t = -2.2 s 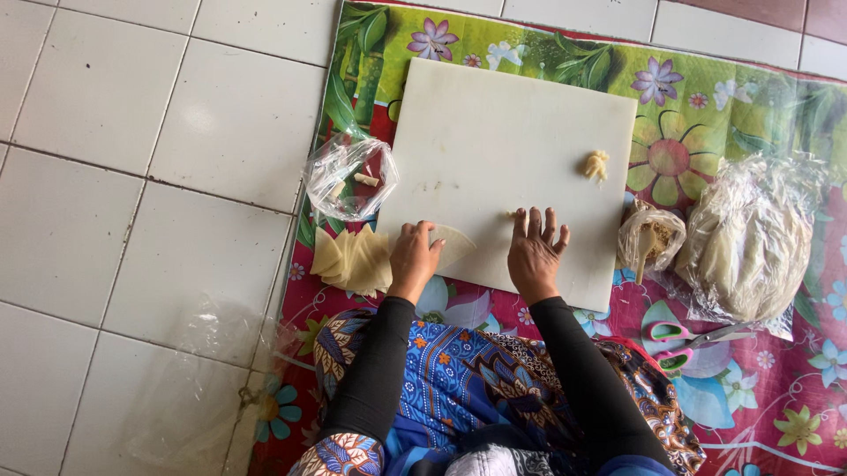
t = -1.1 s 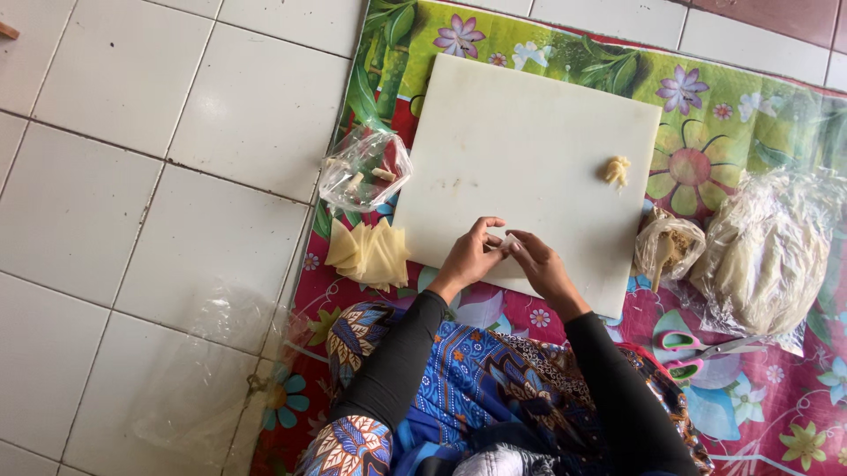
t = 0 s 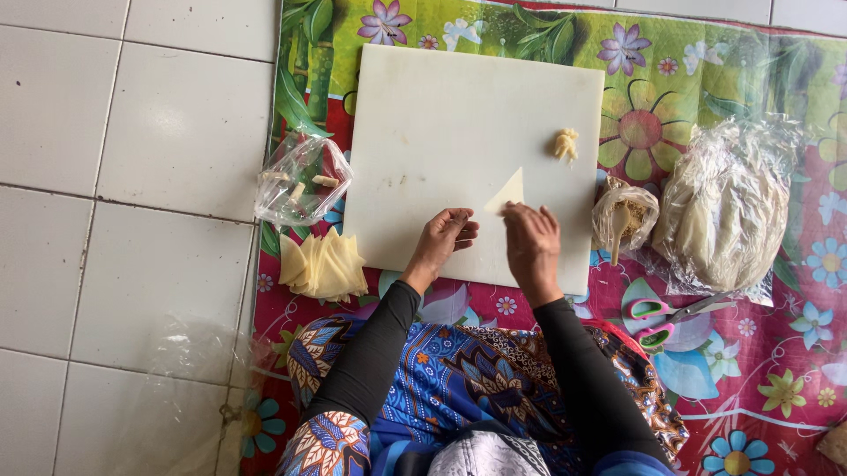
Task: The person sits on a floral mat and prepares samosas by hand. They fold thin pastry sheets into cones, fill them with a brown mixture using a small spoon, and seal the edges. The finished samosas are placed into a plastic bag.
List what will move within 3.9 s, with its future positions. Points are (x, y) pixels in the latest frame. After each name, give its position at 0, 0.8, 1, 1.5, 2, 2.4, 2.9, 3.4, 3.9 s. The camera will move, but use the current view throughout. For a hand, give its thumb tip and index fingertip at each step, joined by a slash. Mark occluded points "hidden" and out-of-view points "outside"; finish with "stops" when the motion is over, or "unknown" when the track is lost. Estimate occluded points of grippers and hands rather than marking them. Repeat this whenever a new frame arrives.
triangular pastry sheet: (508, 196) (496, 220) (497, 222) (494, 223) stops
left hand: (463, 214)/(470, 216) (476, 231)/(472, 227) stops
right hand: (510, 222)/(509, 214) (568, 185)/(589, 152) (566, 183)/(579, 152) (554, 194)/(539, 181) (514, 228)/(500, 195) (546, 222)/(541, 197) (626, 239)/(632, 242) (638, 242)/(638, 244) (650, 251)/(647, 251)

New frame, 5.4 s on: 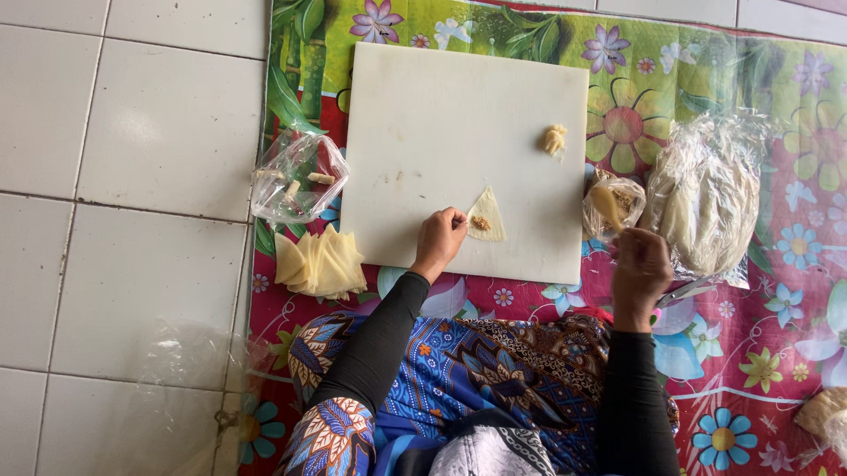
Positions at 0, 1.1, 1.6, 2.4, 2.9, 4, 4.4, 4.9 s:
left hand: (465, 223)/(462, 221) (472, 223)/(474, 220) (475, 225)/(475, 221) (474, 226)/(476, 222) (473, 225)/(477, 220) stops
right hand: (628, 234)/(627, 232) (498, 236)/(505, 227) (496, 235)/(505, 231) (497, 228)/(501, 221) (485, 228)/(488, 221) (485, 239)/(484, 224) (488, 231)/(486, 224) (488, 222)/(488, 218)

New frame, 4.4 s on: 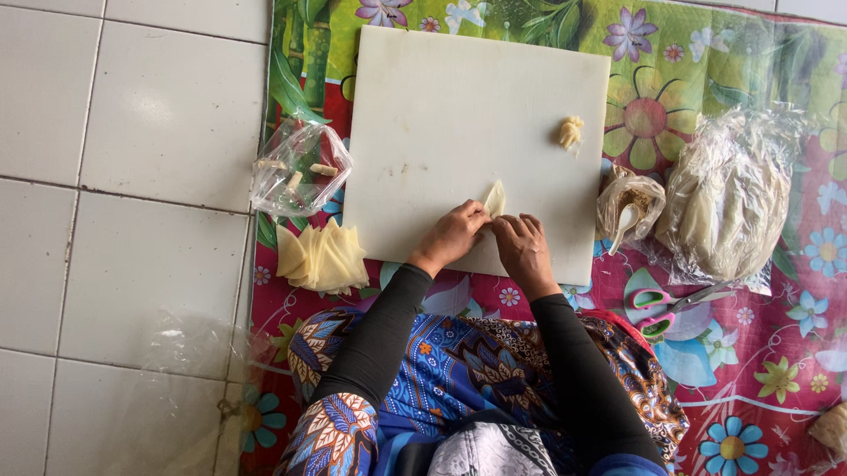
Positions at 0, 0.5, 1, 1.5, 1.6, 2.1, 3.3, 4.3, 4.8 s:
left hand: (482, 229)/(489, 219) (476, 219)/(487, 214) (482, 207)/(482, 200) (479, 212)/(484, 207) (481, 210)/(480, 208) (485, 207)/(481, 201) (481, 204)/(484, 195) (383, 204)/(375, 200) (355, 226)/(338, 209)
right hand: (495, 230)/(493, 223) (495, 221)/(496, 216) (497, 210)/(500, 204) (492, 214)/(494, 210) (491, 214)/(494, 209) (492, 213)/(491, 210) (496, 203)/(493, 196) (496, 219)/(494, 184) (497, 218)/(498, 188)

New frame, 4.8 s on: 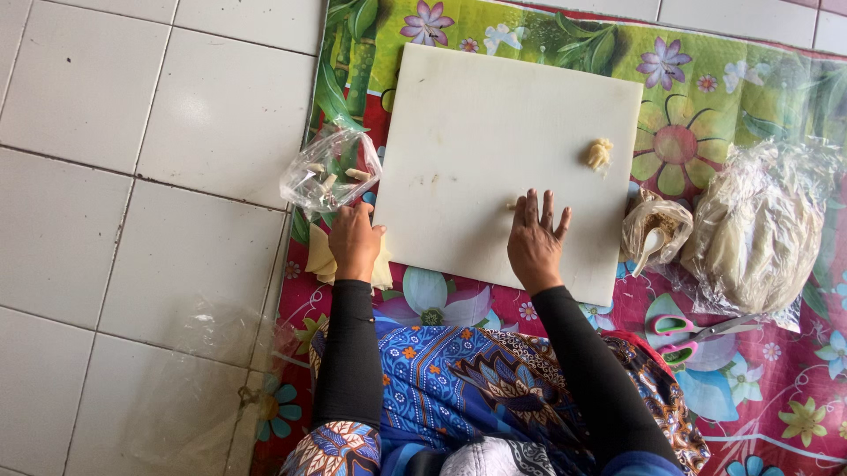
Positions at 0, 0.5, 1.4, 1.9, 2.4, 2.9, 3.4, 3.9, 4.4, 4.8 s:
triangular pastry sheet: (515, 205) (402, 178) hidden hidden hidden hidden hidden hidden hidden hidden
stack of triangular pastry sheets: hidden hidden (363, 225) (454, 192) (484, 217) (483, 225) (392, 225) (404, 227) stops
thin stack of triangular pastry sheets: hidden hidden hidden hidden hidden hidden (498, 228) (498, 216) (495, 229) (434, 222)
left hand: (384, 226)/(370, 210) (383, 223)/(374, 226) (324, 169)/(329, 172) (396, 179)/(396, 185) (466, 210)/(454, 205) (467, 224)/(458, 213) (457, 219)/(439, 196) (502, 220)/(492, 210) (485, 215)/(480, 204) (429, 206)/(418, 199)
right hand: (523, 228)/(526, 198) (404, 190)/(415, 170) (349, 259)/(338, 241) (473, 192)/(470, 193) (516, 233)/(502, 217) (527, 219)/(536, 200) (518, 220)/(532, 206) (514, 216)/(522, 208) (515, 224)/(521, 212) (514, 227)/(520, 223)

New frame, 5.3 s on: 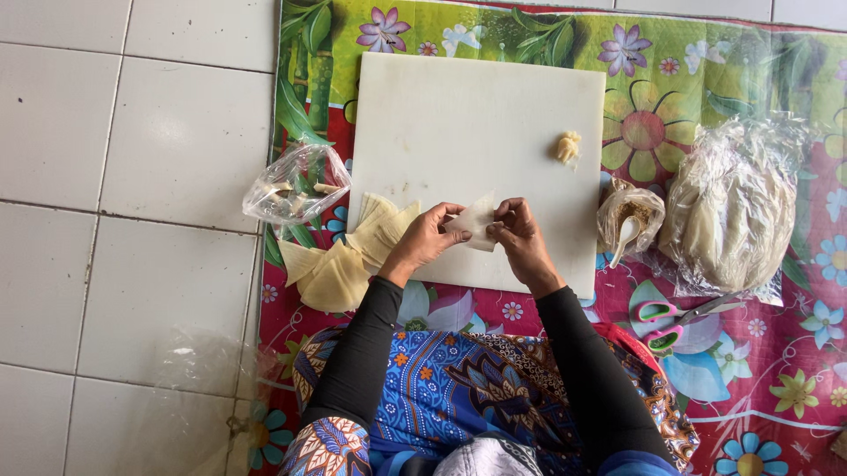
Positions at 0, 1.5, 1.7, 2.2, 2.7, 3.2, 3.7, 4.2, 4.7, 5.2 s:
triangular pastry sheet: (475, 223) (492, 201) (486, 221) (489, 227) (490, 222) (489, 221) (489, 226) stops
left hand: (470, 235)/(465, 213) (470, 216)/(470, 209) (466, 229)/(467, 222) (481, 274)/(488, 247) (486, 293)/(494, 243) (487, 294)/(493, 245) (489, 295)/(492, 244) (486, 293)/(493, 246) (472, 244)/(468, 232) (471, 246)/(463, 228)
right hand: (491, 227)/(500, 215) (508, 209)/(524, 193) (498, 230)/(511, 212) (567, 202)/(580, 169) (569, 200)/(577, 153) (512, 217)/(493, 196) (525, 222)/(514, 190) (517, 234)/(499, 203) (617, 249)/(639, 246) (626, 246)/(634, 250)

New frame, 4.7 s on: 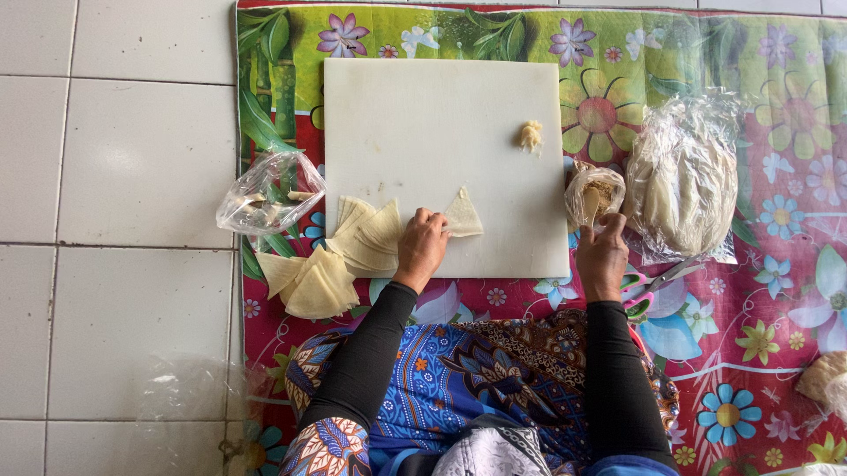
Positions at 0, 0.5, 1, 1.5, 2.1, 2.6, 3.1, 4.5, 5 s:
small plastic spoon: (590, 212) (596, 212) (601, 214) (605, 215) (481, 231) (476, 227) (484, 221) (591, 214) (591, 214)
right hand: (585, 225)/(605, 220) (593, 222)/(601, 225) (607, 225)/(611, 230) (618, 227)/(619, 230) (501, 244)/(505, 242) (505, 244)/(497, 239) (502, 237)/(507, 236) (478, 240)/(479, 225) (482, 236)/(481, 231)

